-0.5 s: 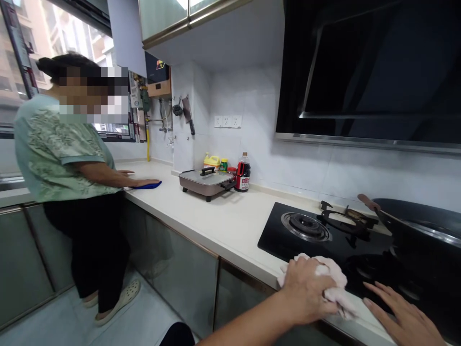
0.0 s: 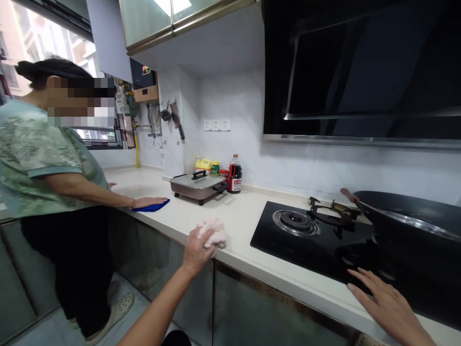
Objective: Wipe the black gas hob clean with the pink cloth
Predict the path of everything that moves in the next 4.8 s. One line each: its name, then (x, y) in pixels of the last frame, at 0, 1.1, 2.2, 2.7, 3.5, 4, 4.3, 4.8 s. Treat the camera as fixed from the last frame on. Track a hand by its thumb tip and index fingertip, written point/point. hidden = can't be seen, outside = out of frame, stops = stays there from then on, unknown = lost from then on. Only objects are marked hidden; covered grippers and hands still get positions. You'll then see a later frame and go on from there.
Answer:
pink cloth: (212, 235) (254, 266) (322, 283) (321, 282) (299, 245) (306, 238) (331, 228) (315, 234)
left hand: (211, 244)/(214, 233) (248, 278)/(253, 271) (335, 313)/(332, 287) (339, 332)/(333, 269) (257, 239)/(255, 234) (258, 239)/(256, 239) (258, 239)/(256, 240) (253, 231)/(255, 231)
right hand: (351, 287)/(348, 273) (352, 287)/(349, 273) (353, 282)/(348, 272) (332, 292)/(329, 269) (305, 242)/(310, 232) (313, 246)/(306, 243) (328, 225)/(332, 223) (312, 240)/(314, 235)

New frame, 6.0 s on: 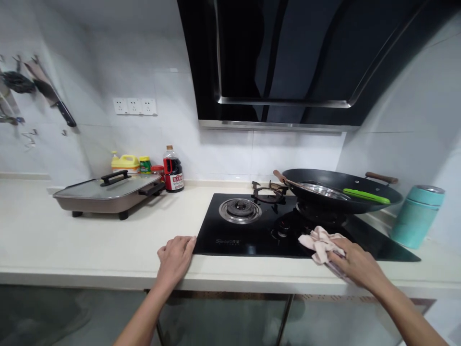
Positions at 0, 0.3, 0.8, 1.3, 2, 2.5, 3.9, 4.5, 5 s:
pink cloth: (322, 246) (321, 228) (296, 217) (281, 217) (294, 218) (299, 240) (318, 231) (278, 211) (262, 216)
left hand: (192, 239)/(195, 243) (194, 239)/(197, 244) (198, 240)/(197, 246) (196, 241)/(197, 246) (195, 242)/(196, 248) (199, 244)/(198, 246) stops
right hand: (328, 249)/(324, 240) (320, 225)/(318, 221) (294, 214)/(293, 210) (285, 219)/(280, 213) (292, 231)/(288, 230) (298, 245)/(306, 252) (316, 224)/(307, 216) (273, 209)/(275, 206) (265, 221)/(260, 215)

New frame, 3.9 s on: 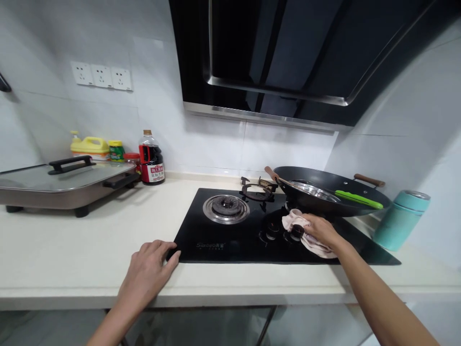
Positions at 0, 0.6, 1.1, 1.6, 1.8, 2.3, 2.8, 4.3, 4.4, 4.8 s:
pink cloth: (306, 234) (266, 211) (249, 216) (238, 249) (276, 252) (310, 232) (277, 225) hidden hidden (312, 255)
right hand: (305, 227)/(296, 218) (261, 209)/(263, 205) (253, 222)/(248, 215) (249, 259)/(242, 251) (289, 261)/(281, 255) (309, 226)/(302, 217) (284, 233)/(278, 225) unknown

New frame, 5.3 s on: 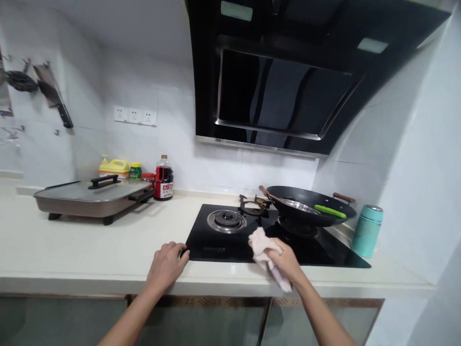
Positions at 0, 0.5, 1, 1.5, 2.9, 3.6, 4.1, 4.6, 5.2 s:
pink cloth: (266, 252) (272, 237) (275, 249) hidden (254, 259) (297, 268) (216, 276) (328, 281) (270, 275)
right hand: (268, 249)/(264, 248) (271, 222)/(267, 217) (274, 257)/(271, 240) unknown

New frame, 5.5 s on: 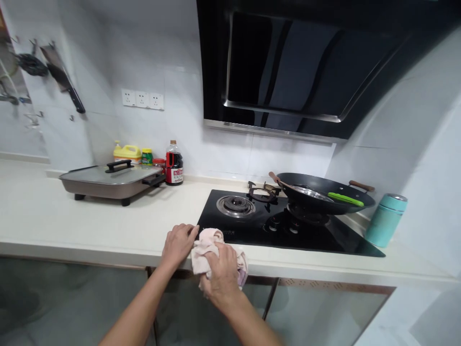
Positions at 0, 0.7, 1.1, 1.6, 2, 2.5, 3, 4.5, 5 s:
pink cloth: (213, 254) (245, 250) (262, 249) (227, 251) (150, 245) (272, 268) (238, 260) (166, 214) (197, 215)
left hand: (197, 228)/(195, 234) (228, 235)/(227, 225) (284, 284)/(277, 250) (235, 263)/(232, 249) (154, 245)/(152, 238) (284, 305)/(289, 278) (240, 296)/(239, 267) (171, 211)/(162, 205) (206, 212)/(201, 207)
right hand: (208, 273)/(204, 255) (255, 243)/(250, 236) (291, 239)/(283, 240) (286, 246)/(285, 243) (284, 248)/(284, 244) (289, 248)/(284, 245) (289, 247)/(285, 244) (285, 255)/(284, 247) unknown

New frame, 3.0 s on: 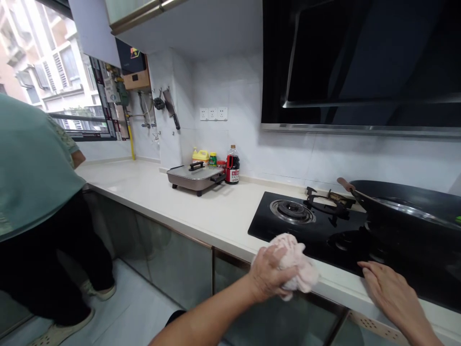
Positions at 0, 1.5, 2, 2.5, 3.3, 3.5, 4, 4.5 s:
pink cloth: (292, 263) (226, 204) (252, 210) (230, 234) (264, 223) (265, 218) (310, 242) (308, 263)
left hand: (294, 301)/(294, 272) (230, 202)/(223, 197) (260, 209)/(255, 203) (230, 234)/(234, 224) (268, 219)/(266, 209) (273, 211)/(269, 201) (329, 237)/(323, 225) (324, 260)/(323, 244)
right hand: (367, 271)/(358, 266) (358, 279)/(357, 270) unknown

